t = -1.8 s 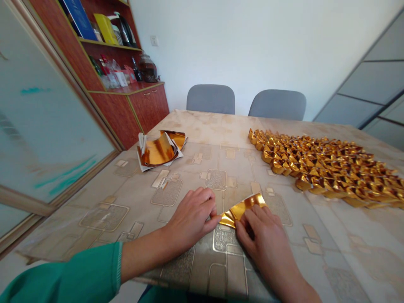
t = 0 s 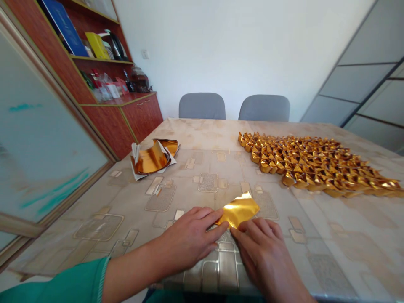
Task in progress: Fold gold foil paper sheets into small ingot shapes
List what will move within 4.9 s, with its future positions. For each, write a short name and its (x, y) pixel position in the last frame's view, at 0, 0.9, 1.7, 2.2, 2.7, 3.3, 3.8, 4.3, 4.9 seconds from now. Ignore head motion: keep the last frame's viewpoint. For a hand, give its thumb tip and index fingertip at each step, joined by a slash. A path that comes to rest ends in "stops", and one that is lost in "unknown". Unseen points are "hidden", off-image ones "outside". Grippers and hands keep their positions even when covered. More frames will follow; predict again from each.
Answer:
gold foil paper sheet: (236, 213) (236, 215) (231, 219) (233, 232) (233, 230) (236, 219) (237, 207) (226, 222) (223, 218)
left hand: (218, 246)/(230, 226) (222, 242)/(231, 225) (216, 248)/(228, 225) (216, 274)/(227, 237) (217, 229)/(219, 231) (219, 216)/(221, 218) (217, 207)/(223, 206) (225, 203)/(229, 204) (223, 213)/(224, 211)
right hand: (240, 239)/(232, 239) (234, 249)/(224, 234) (239, 239)/(229, 233) (251, 257)/(244, 242) (250, 253)/(243, 234) (253, 224)/(249, 231) (256, 209)/(254, 211) (240, 238)/(234, 243) (225, 227)/(224, 232)

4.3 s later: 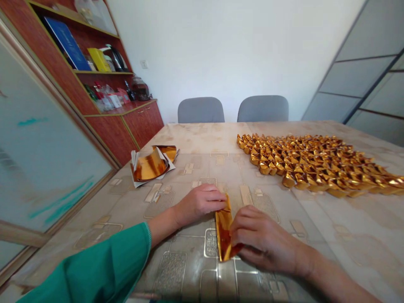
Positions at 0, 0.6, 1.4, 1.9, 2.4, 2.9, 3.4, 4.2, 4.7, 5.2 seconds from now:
gold foil paper sheet: (224, 227) (221, 223) (220, 225) (219, 222) (219, 221) (220, 219) (220, 224) (224, 224) stops
left hand: (223, 208)/(227, 208) (221, 218)/(222, 216) (217, 243)/(224, 216) (215, 246)/(226, 211) (224, 247)/(227, 213) (225, 246)/(226, 216) (227, 252)/(222, 220) (225, 253)/(224, 225) (219, 248)/(222, 244) (212, 248)/(225, 247)
right hand: (238, 244)/(233, 250) (223, 233)/(222, 238) (227, 235)/(225, 242) (224, 233)/(225, 236) (224, 233)/(225, 236) (222, 231)/(224, 235) (226, 233)/(227, 231) (231, 254)/(225, 234) (234, 258)/(225, 238) (233, 261)/(225, 238)

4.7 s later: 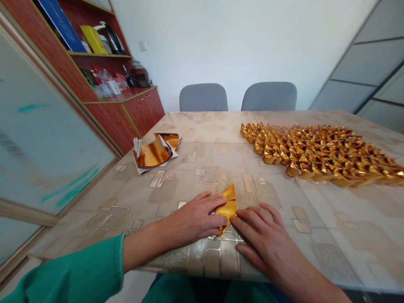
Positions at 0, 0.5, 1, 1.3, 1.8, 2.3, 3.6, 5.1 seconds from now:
left hand: (222, 231)/(225, 227) (215, 230)/(228, 229) (222, 238)/(229, 230) (222, 233)/(228, 230) (217, 234)/(228, 229) (221, 234)/(229, 229) (230, 225)/(223, 229) (221, 214)/(229, 208)
right hand: (236, 239)/(227, 221) (235, 242)/(228, 222) (241, 237)/(234, 217) (238, 234)/(234, 219) (235, 217)/(238, 216) (230, 220)/(230, 224) (231, 184)/(228, 184) (238, 209)/(237, 211)

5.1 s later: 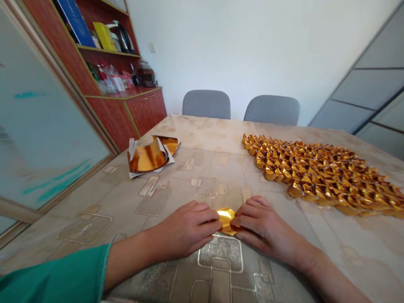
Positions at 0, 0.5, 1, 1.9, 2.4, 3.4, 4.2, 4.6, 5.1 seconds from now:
left hand: (216, 236)/(225, 229) (213, 237)/(220, 229) (213, 229)/(226, 222) (212, 234)/(223, 229) (211, 234)/(223, 230) (210, 241)/(227, 228) (205, 264)/(226, 231) (205, 265)/(224, 231) (214, 266)/(228, 227)
right hand: (235, 232)/(234, 233) (229, 214)/(230, 219) (228, 211)/(231, 213) (226, 208)/(231, 211) (225, 206)/(230, 206) (232, 260)/(224, 222) (238, 252)/(228, 219) (241, 249)/(231, 217) (231, 227)/(229, 208)

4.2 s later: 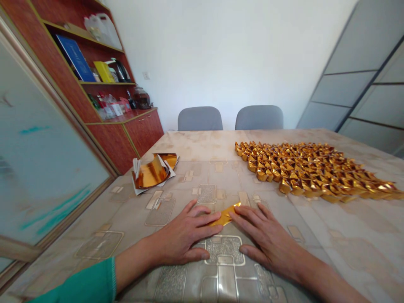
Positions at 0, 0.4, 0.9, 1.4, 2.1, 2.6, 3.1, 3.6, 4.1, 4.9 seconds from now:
gold foil paper sheet: (227, 215) (226, 215) (227, 216) (226, 216) (223, 215) (227, 212) (223, 206) (226, 204) (228, 206) (227, 212)
left hand: (211, 262)/(226, 230) (211, 263)/(225, 231) (219, 263)/(228, 226) (221, 231)/(223, 229) (222, 220)/(223, 213) (224, 213)/(222, 214) (223, 204)/(216, 205) (224, 215)/(220, 203) (224, 215)/(223, 203) (224, 214)/(221, 209)
right hand: (240, 249)/(228, 220) (242, 246)/(231, 218) (232, 227)/(228, 210) (235, 210)/(234, 212) (236, 210)/(233, 212) (231, 208)/(234, 214) (248, 189)/(239, 198) (234, 207)/(239, 208) (230, 214)/(232, 207) (231, 214)/(229, 214)

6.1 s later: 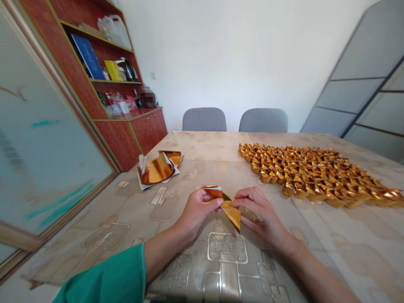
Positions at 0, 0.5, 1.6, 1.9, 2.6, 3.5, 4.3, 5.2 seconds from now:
left hand: (226, 200)/(221, 195) (226, 204)/(223, 199) (230, 207)/(227, 203) (230, 205)/(226, 201) (235, 212)/(235, 207) (231, 206)/(228, 203) (230, 204)/(226, 201) (229, 201)/(225, 198)
right hand: (236, 213)/(230, 208) (232, 220)/(228, 217) (234, 224)/(233, 221) (236, 214)/(236, 220) (232, 211)/(236, 215) (232, 212)/(236, 212) (235, 208)/(238, 210) (233, 207)/(235, 210)

